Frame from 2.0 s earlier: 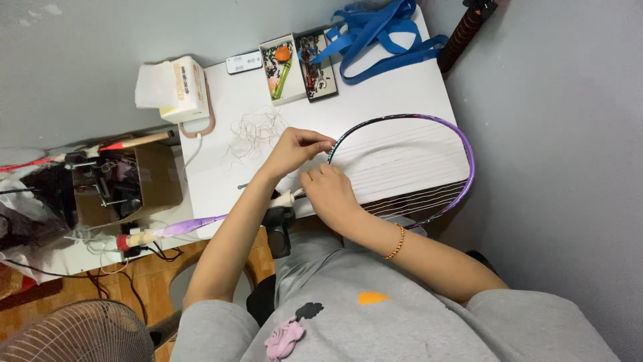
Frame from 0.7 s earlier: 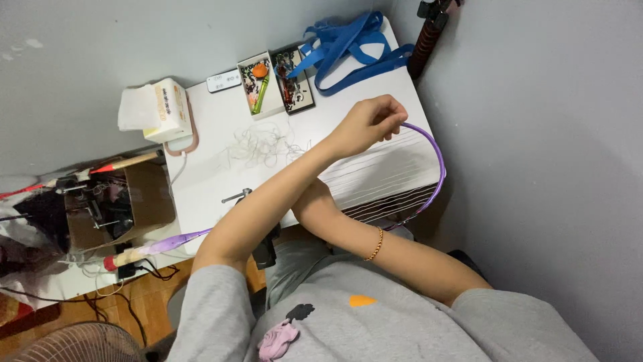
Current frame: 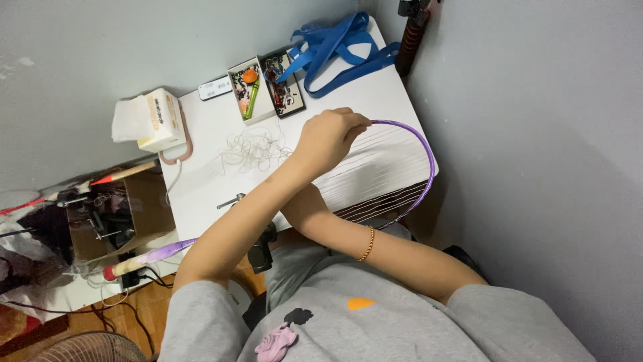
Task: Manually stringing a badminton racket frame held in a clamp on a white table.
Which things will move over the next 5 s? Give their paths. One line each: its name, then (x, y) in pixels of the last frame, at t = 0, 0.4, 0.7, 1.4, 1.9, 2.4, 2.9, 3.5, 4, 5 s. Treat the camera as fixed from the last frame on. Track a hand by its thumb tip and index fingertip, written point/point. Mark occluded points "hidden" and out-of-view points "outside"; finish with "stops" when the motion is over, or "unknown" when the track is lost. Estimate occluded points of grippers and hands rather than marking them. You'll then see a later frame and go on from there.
thin white racket string: (254, 152) (248, 150) (249, 149) (257, 149) (258, 148) (256, 150) (252, 150) (253, 149) (287, 156) (286, 154)
left hand: (364, 128)/(368, 125) (347, 126)/(342, 125) (351, 126)/(356, 120) (372, 134)/(373, 132) (371, 135)/(371, 135) (378, 132)/(377, 128) (392, 121)/(389, 119) (353, 69)/(358, 74) (164, 65)/(174, 74) (163, 123)/(186, 134)
right hand: (286, 196)/(283, 190) (283, 194)/(281, 195) (283, 195)/(280, 194) (282, 198)/(280, 190) (285, 201)/(282, 193) (284, 201)/(281, 193) (280, 195)/(280, 189) (372, 120)/(356, 121) (399, 105)/(384, 99) (346, 158)/(352, 153)

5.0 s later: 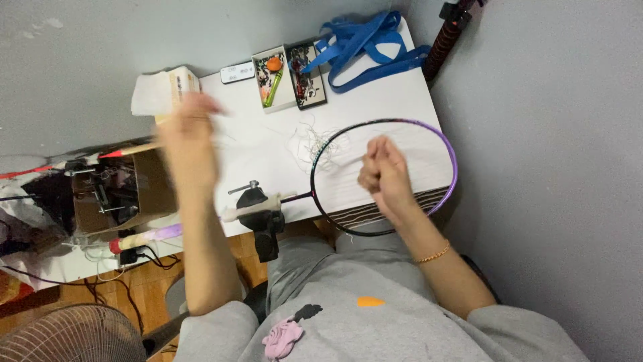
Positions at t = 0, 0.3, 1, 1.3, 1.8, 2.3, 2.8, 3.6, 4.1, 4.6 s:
thin white racket string: (313, 147) (317, 150) (310, 147) (311, 144) (317, 145) (326, 146) (293, 145) (272, 143) (244, 138) (244, 126)
left hand: (199, 102)/(219, 116) (285, 121)/(292, 137) (321, 65)/(326, 65) (313, 60)/(332, 47) (330, 73)/(319, 36) (321, 155)/(325, 149) (208, 117)/(214, 116) (244, 127)/(249, 126) (313, 148)/(318, 109) (248, 124)/(255, 113)
right hand: (370, 157)/(377, 153) (454, 104)/(438, 105) (336, 89)/(360, 19) (380, 56)/(391, 50) (359, 63)/(353, 75) (420, 126)/(416, 124) (425, 121)/(424, 127) (434, 110)/(437, 115) (526, 38)/(512, 51) (605, 28)/(579, 35)

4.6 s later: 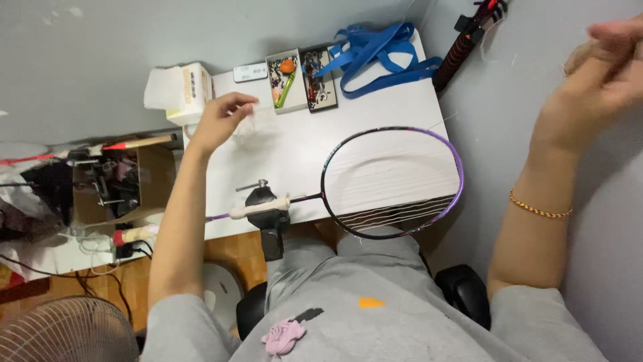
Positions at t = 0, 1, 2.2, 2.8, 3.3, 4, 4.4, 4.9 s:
thin white racket string: (257, 123) (332, 150) (338, 157) (337, 148) (393, 120) (402, 149) (421, 141) (439, 116)
left hand: (258, 122)/(265, 111) outside (411, 100)/(411, 108) (338, 49)/(346, 40) (369, 40)/(378, 39) (325, 147)/(320, 156) (237, 102)/(240, 96) (309, 115)/(305, 121)
right hand: (613, 46)/(588, 52) (447, 102)/(436, 109) (494, 35)/(515, 14) (557, 55)/(538, 71) (441, 86)/(460, 48) (432, 95)/(431, 114) (437, 87)/(436, 111) (474, 53)/(460, 64)

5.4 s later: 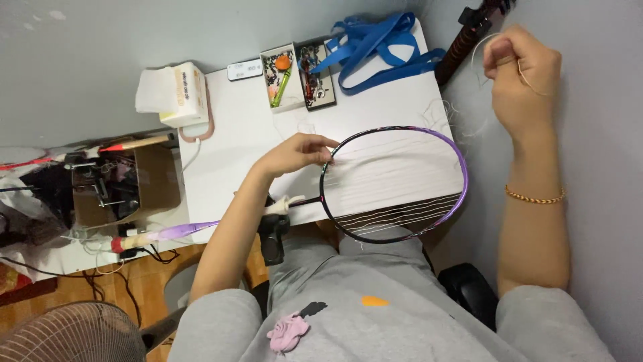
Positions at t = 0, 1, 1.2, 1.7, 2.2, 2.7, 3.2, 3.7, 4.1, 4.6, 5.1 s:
thin white racket string: (438, 119) (444, 127) (446, 124) (457, 85) (410, 102) (461, 95) (478, 100) (397, 108) (432, 95) (423, 115) (407, 102)
left hand: (329, 160)/(338, 146) (315, 150)/(316, 154) (304, 146)/(305, 151) (439, 140)/(439, 109) outside (407, 84)/(415, 96) (417, 111)/(426, 90) outside (428, 114)/(434, 127) (390, 90)/(389, 107) (431, 124)/(433, 128)
right hand: (498, 43)/(488, 69) (496, 47)/(487, 73) (495, 36)/(490, 66) (517, 12)/(506, 29) (413, 115)/(410, 114) (500, 31)/(503, 24) (564, 8)/(539, 42) (455, 97)/(442, 103) (436, 68)/(432, 69) (461, 129)/(459, 121) (440, 127)/(446, 107)

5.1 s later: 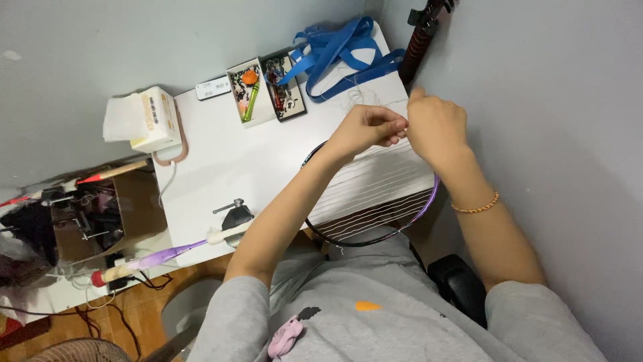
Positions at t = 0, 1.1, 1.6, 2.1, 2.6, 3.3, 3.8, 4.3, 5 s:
thin white racket string: (377, 103) (394, 117) (384, 117) (382, 115) (374, 111) (372, 108) (370, 108) (373, 116) (369, 116)
left hand: (402, 123)/(405, 126) (397, 115)/(390, 128) (350, 98)/(341, 106) (368, 126)/(361, 128) (392, 143)/(389, 140) (393, 143)/(392, 140) (397, 136)/(390, 138) (402, 167)/(396, 160) (425, 236)/(431, 226)
right hand: (413, 123)/(416, 103) (408, 123)/(410, 120) (406, 123)/(406, 121) (403, 125)/(404, 123) (405, 123)/(405, 122) (402, 127)/(401, 125) (401, 127)/(396, 124) (407, 157)/(408, 158) (444, 246)/(444, 243)

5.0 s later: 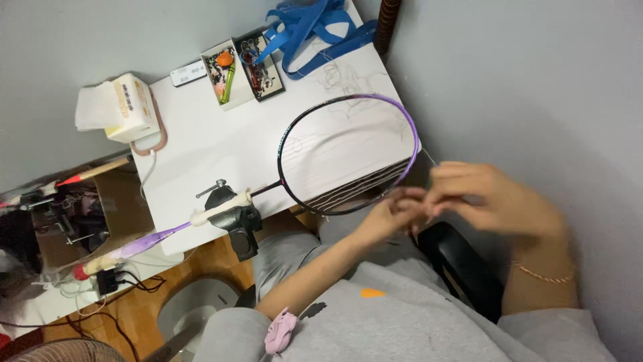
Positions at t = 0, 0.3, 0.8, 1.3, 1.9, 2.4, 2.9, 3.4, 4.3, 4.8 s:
left hand: (419, 208)/(424, 198) (406, 189)/(409, 171) (403, 189)/(402, 163) (406, 196)/(404, 164) (406, 191)/(406, 160) (406, 190)/(406, 160) (406, 189)/(406, 159) (407, 190)/(409, 162) (410, 178)/(406, 160) (405, 175)/(407, 157)
right hand: (436, 210)/(436, 207) (429, 156)/(435, 151) (407, 152)/(407, 146) (413, 149)/(409, 145) (414, 147)/(407, 147) (411, 149)/(408, 151) (413, 150)/(408, 152) (417, 153)/(408, 152) (409, 154)/(408, 149) (410, 155)/(410, 150)

